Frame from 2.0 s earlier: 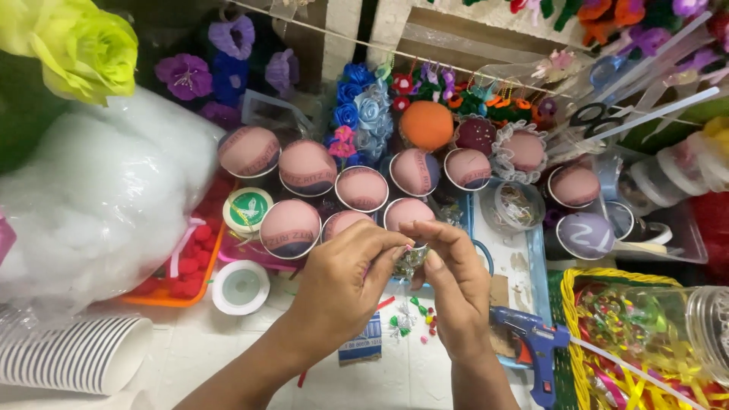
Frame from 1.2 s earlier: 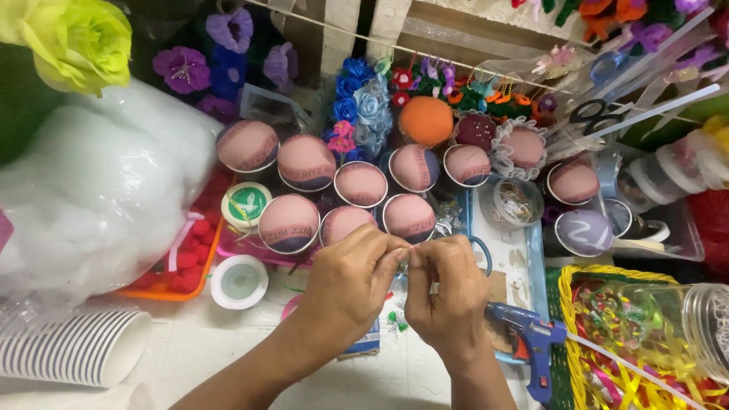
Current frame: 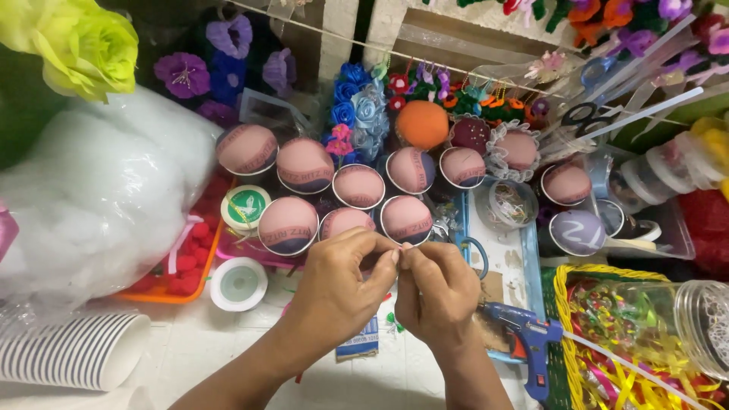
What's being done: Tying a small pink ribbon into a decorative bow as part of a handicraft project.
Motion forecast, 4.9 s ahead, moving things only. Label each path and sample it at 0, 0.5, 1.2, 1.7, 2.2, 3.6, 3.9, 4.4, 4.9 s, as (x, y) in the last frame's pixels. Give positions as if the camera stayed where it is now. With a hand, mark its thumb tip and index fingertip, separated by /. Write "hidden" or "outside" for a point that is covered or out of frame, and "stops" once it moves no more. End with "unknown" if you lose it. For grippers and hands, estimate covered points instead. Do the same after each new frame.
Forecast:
small pink ribbon: (400, 248) (397, 241) (412, 244) (414, 246) (404, 251) (404, 236) (405, 241) (409, 247) (411, 242)
left hand: (392, 254)/(401, 259) (389, 244)/(402, 251) (403, 248)/(409, 245) (403, 249)/(412, 245) (398, 251)/(400, 259) (398, 238)/(398, 251) (399, 237)/(402, 248) (403, 239)/(408, 247) (404, 242)/(411, 245)
right hand: (408, 252)/(405, 258) (413, 250)/(402, 243) (417, 251)/(417, 245) (424, 246)/(423, 249) (415, 251)/(408, 250) (410, 245)/(401, 244) (420, 246)/(412, 231) (415, 252)/(412, 235) (414, 248)/(413, 237)

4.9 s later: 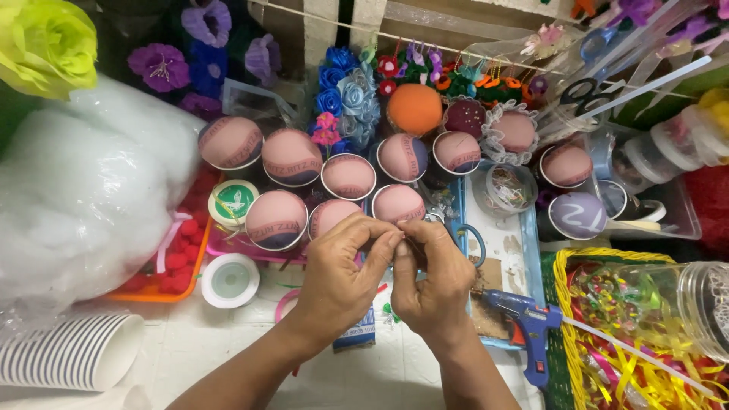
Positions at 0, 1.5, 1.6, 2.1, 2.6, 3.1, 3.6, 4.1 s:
small pink ribbon: (402, 235) (372, 220) (391, 233) (417, 256) (425, 275) (412, 271) (412, 264) (404, 253)
sewing needle with pale thread: hidden (534, 273) (528, 266) (490, 229) (511, 246) (520, 241) (425, 256) (458, 264)
left hand: (394, 234)/(401, 238) (365, 210)/(376, 220) (384, 225)/(395, 235) (415, 249)/(424, 260) (427, 265)/(431, 277) (420, 261)/(422, 273) (415, 255)/(416, 271) (405, 243)/(414, 258)
right hand: (405, 240)/(404, 229) (557, 289)/(549, 297) (552, 274)/(549, 282) (517, 233)/(510, 236) (541, 235)/(533, 238) (538, 242)/(534, 236) (443, 275)/(431, 254) (471, 267)/(464, 271)

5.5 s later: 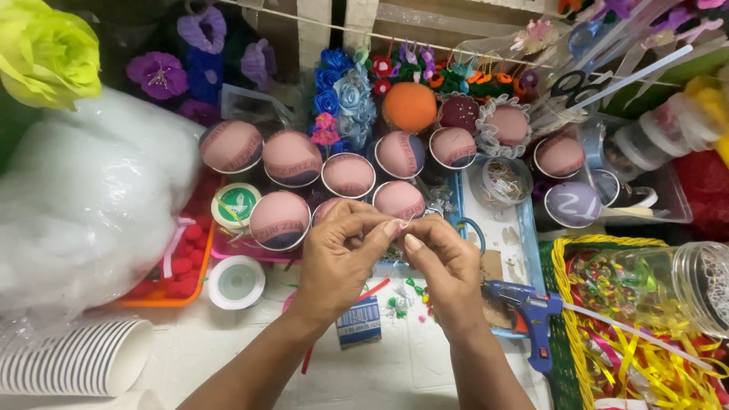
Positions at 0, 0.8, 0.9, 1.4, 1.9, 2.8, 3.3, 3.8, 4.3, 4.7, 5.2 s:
sewing needle with pale thread: (406, 229) (405, 214) (404, 215) (404, 237) (411, 247) stops
right hand: (411, 239)/(395, 235) (407, 231)/(402, 239) (404, 234)/(397, 241) (423, 254)/(410, 232) (422, 250)/(418, 252) (423, 249)/(416, 248) (420, 249)/(416, 254) (421, 251)/(415, 256) (422, 252)/(416, 252) stops

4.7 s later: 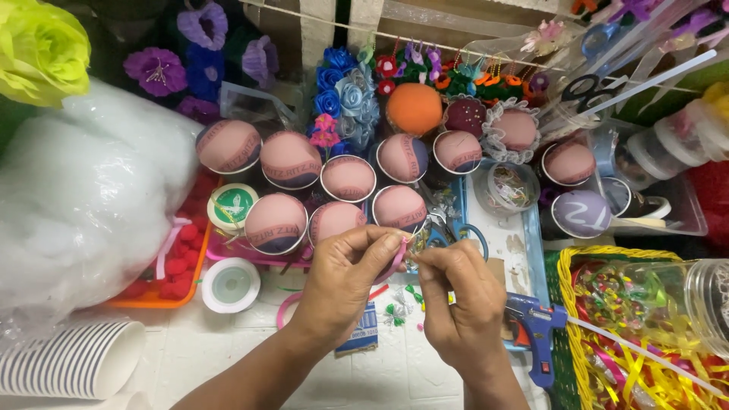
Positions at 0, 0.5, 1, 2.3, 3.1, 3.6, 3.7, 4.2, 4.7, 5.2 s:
sewing needle with pale thread: (411, 256) (413, 257) (411, 258) (391, 270) (406, 257) stops
right hand: (424, 263)/(419, 262) (426, 264)/(417, 262) (424, 266)/(415, 264) (398, 279)/(390, 278) (417, 264)/(411, 264) (417, 264)/(409, 264) (416, 265)/(408, 264) (416, 264)/(410, 264) stops

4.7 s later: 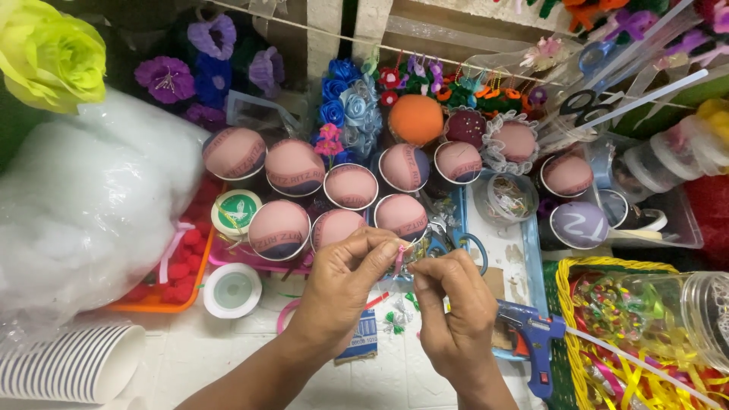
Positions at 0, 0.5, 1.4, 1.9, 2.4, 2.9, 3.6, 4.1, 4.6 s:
small pink ribbon: (401, 251) (403, 253) (405, 257) (407, 257) (414, 263) (418, 264) (418, 266) (355, 224) (355, 226)
sewing needle with pale thread: (408, 265) (410, 265) (414, 260) (417, 260) (421, 257) (419, 254) (497, 288) (595, 306) (669, 319)
left hand: (396, 244)/(407, 258) (398, 248)/(412, 256) (402, 251)/(409, 265) (402, 253)/(412, 257) (406, 259)/(414, 263) (409, 258)/(416, 262) (415, 259)/(415, 264) (345, 214)/(354, 220) (345, 216)/(354, 222)
right hand: (420, 274)/(412, 273) (421, 272)/(412, 276) (423, 271)/(413, 273) (427, 275)/(417, 278) (423, 275)/(417, 276) (423, 265)/(435, 255) (536, 301)/(542, 293) unknown

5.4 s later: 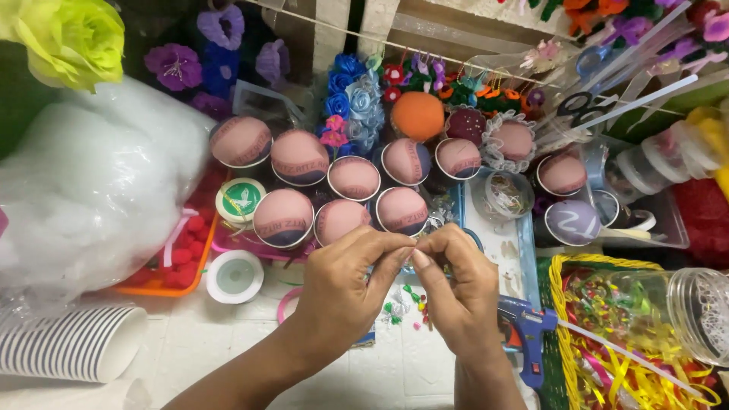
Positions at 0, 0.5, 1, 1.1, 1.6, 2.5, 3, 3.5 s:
left hand: (409, 250)/(413, 244) (413, 259)/(410, 263) (397, 258)/(406, 267) (395, 258)/(405, 266) (400, 248)/(399, 268) (406, 247)/(405, 254) (408, 247)/(402, 254) (408, 251)/(415, 251)

